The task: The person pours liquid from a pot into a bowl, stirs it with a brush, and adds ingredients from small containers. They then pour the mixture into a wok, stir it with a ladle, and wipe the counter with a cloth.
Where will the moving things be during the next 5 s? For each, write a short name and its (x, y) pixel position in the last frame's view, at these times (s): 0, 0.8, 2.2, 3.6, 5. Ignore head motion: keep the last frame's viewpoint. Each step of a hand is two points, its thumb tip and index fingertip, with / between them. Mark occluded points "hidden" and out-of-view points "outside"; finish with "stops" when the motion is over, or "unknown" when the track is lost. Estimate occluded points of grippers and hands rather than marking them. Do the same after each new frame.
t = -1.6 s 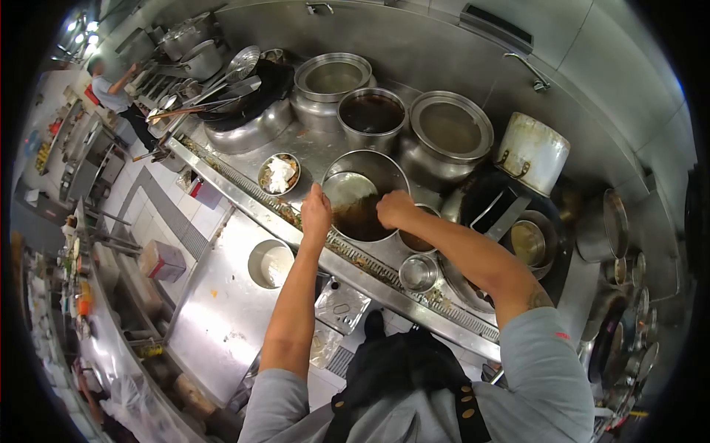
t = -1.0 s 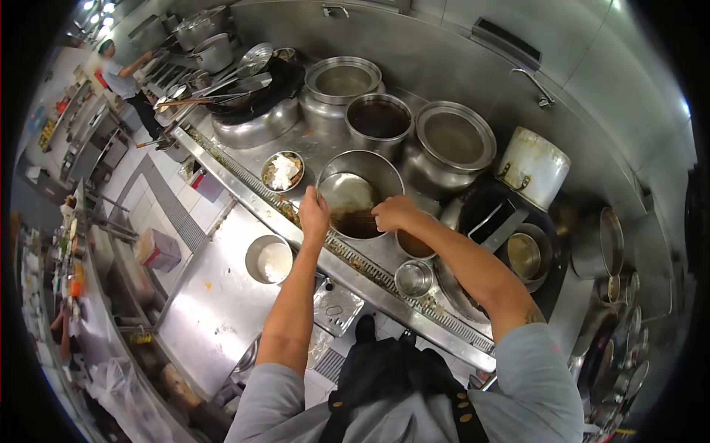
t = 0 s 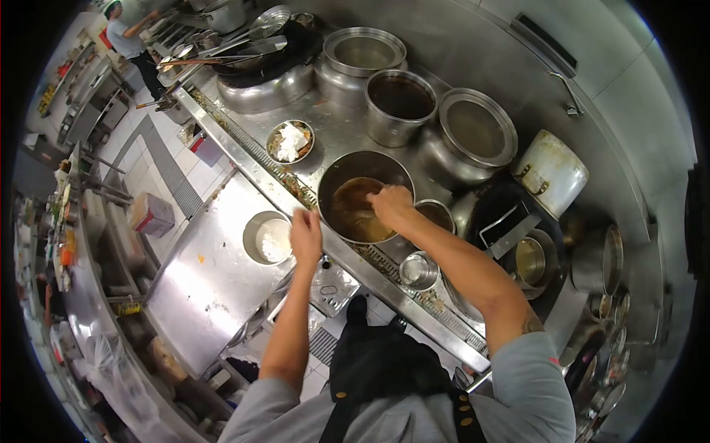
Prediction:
large stainless steel stockpot: (366, 197) (366, 197) (375, 174) (394, 173) (374, 187)
bamboo wok brush: (362, 197) (359, 186) (374, 183) (383, 176) (382, 183)
left hand: (316, 209)/(310, 216) (356, 214)/(361, 217) (342, 151)/(337, 151) stops
right hand: (378, 201)/(379, 200) (371, 199)/(365, 197) (380, 186)/(378, 185) (395, 189)/(393, 186) (393, 197)/(392, 188)

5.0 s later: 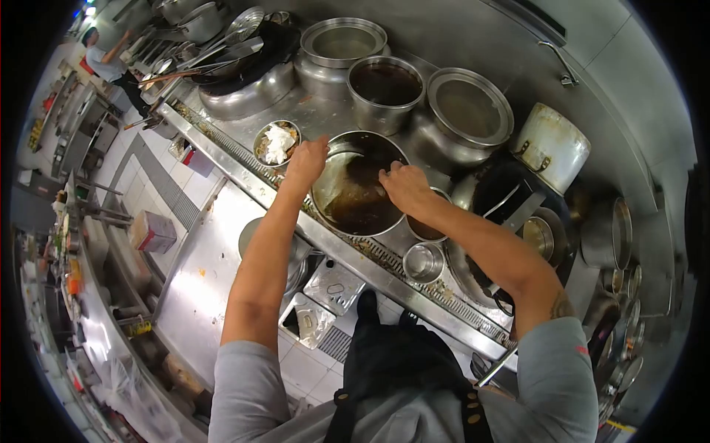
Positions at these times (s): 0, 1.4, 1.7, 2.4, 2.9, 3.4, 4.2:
large stainless steel stockpot: (359, 183) (364, 188) (360, 191) (366, 184) (374, 190) (366, 175) (349, 89)
bamboo wok brush: (373, 176) (355, 204) (350, 200) (368, 214) (380, 214) (455, 205) (456, 206)
left hand: (327, 146)/(324, 142) (329, 150)/(322, 152) (325, 153)/(317, 156) (326, 150)/(322, 151) (339, 149)/(334, 149) (348, 138)/(352, 137) (340, 66)/(346, 63)
right hand: (386, 190)/(384, 180) (355, 207)/(355, 199) (373, 206)/(359, 201) (389, 217)/(383, 214) (397, 232)/(383, 214) (473, 236)/(469, 209) (467, 248)/(470, 223)

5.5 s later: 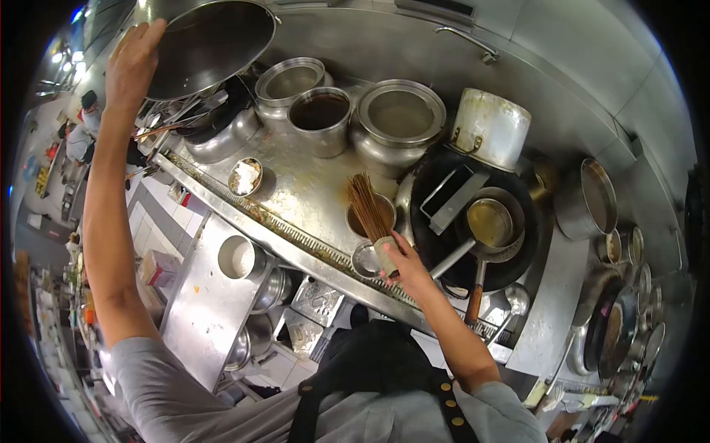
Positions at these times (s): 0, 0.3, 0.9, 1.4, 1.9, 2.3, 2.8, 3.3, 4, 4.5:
large stainless steel stockpot: (206, 44) (209, 54) (189, 86) (181, 88) (160, 74) (113, 47) (93, 38) outside hidden hidden
bamboo wok brush: (374, 219) (379, 170) (406, 148) (542, 245) (517, 262) stops
long steel ladle: (501, 327) (501, 327) (501, 327) (501, 327) (501, 327) (501, 327) (501, 327) (495, 347) (494, 273) (365, 164)
left hand: (148, 40)/(159, 25) (148, 50)/(161, 29) (133, 88)/(141, 73) (118, 104)/(122, 85) (109, 92)/(107, 96) (56, 106)/(50, 122) unknown
right hand: (388, 242)/(393, 231) (402, 215)/(412, 181) (434, 167)/(428, 138) (524, 271)/(542, 264) (493, 287)/(512, 271) (502, 283)/(520, 267) (502, 286)/(519, 269) (488, 355)/(502, 358) (471, 331)/(481, 324) (412, 254)/(421, 236)

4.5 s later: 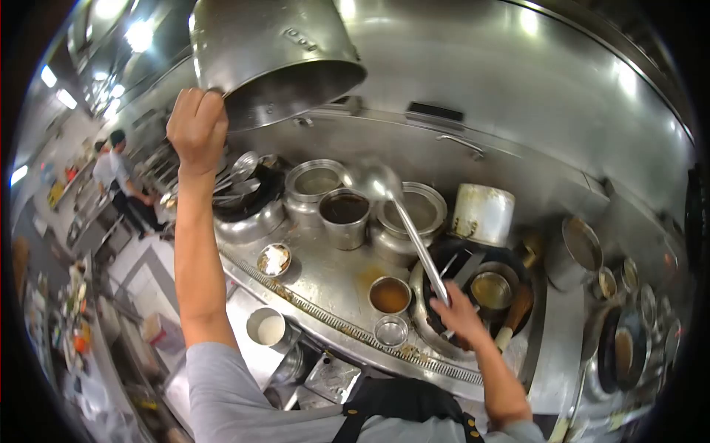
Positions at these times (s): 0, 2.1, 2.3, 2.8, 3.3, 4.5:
large stainless steel stockpot: (275, 61) (199, 355) stops
long steel ladle: (410, 230) (566, 354) (578, 408) (586, 426) hidden (614, 415)
beige wiping cloth: hidden hidden hidden (586, 434) (586, 434) outside
left hand: (218, 96)/(216, 101) (382, 384)/(373, 372) (449, 423)/(453, 410) outside/(510, 438) (575, 438)/(582, 435) outside
right hand: (435, 300)/(439, 287) (527, 410)/(533, 406) outside outside unknown

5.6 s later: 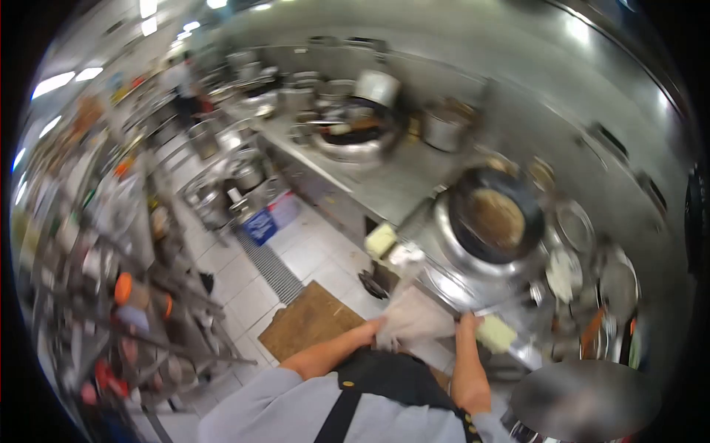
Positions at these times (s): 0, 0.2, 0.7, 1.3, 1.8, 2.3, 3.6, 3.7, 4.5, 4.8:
long steel ladle: (505, 305) (518, 309) (456, 280) (423, 309) (535, 300) (490, 310) stops
beige wiping cloth: (413, 313) (416, 315) (417, 320) (425, 304) stops
perforated skimmer with wooden handle: (562, 274) (562, 274) (562, 274) (562, 274) (562, 274) (562, 274) (551, 222) (538, 215) (563, 273) (564, 276)
batch of tofu slices: (560, 275) (560, 275) (560, 275) (560, 275) (560, 275) (560, 275) (548, 226) (529, 222) (499, 217) (499, 217)
left hand: (389, 319)/(395, 321) (394, 313)/(406, 321) (412, 328)/(418, 333) (423, 290)/(429, 291) (353, 336)/(351, 334) (347, 321)/(349, 320) (349, 323)/(350, 320) (346, 326)/(347, 323) (337, 345)/(337, 344) (334, 343)/(328, 331)
right hand: (466, 306)/(476, 309) (490, 315)/(491, 318) (444, 342)/(448, 345) (452, 370)/(452, 367) (491, 355)/(496, 352) (459, 318)/(462, 323) (544, 268)/(546, 269) (538, 263)/(541, 262) (550, 294)/(547, 299) (549, 322)/(561, 319)

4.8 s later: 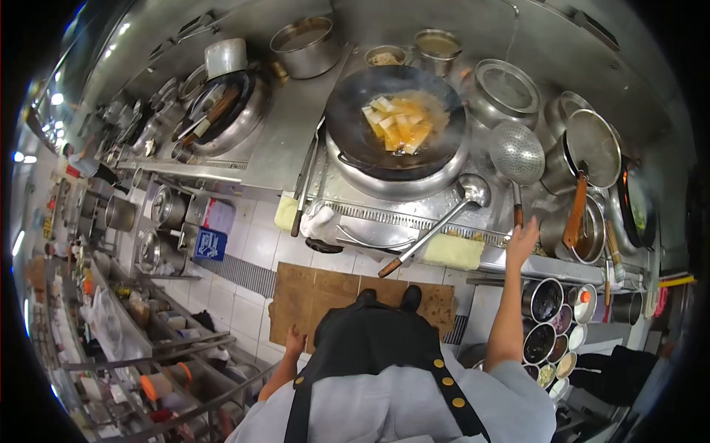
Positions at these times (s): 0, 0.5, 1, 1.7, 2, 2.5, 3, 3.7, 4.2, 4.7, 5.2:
beige wiping cloth: (366, 257) (366, 257) (358, 263) (393, 276) (393, 276) (393, 276) (393, 276) (393, 276) (393, 276) (393, 276) hidden
steel bowl of shredded mushrooms: hidden hidden hidden outside outside outside outside (518, 404) (531, 377) (538, 379) (548, 392)
pinch of green scallions: hidden hidden hidden (537, 403) (537, 403) (537, 403) (537, 403) (537, 403) (537, 403) (538, 401) (560, 415)
left hand: (307, 331)/(297, 321) (356, 259)/(349, 246) (345, 277)/(347, 277) (387, 303)/(392, 299) (404, 346)/(410, 345) (409, 366)/(415, 363) (463, 442)/(464, 436) (510, 377)/(504, 376) (510, 361)/(505, 363) (520, 361)/(516, 362) (539, 371)/(535, 371)
right hand: (516, 226)/(531, 216) (406, 297)/(422, 282) (371, 285)/(373, 280) (415, 437)/(424, 437) outside outside outside (523, 427)/(523, 423) (535, 400)/(531, 400) (542, 401)/(541, 403) (563, 415)/(561, 413)

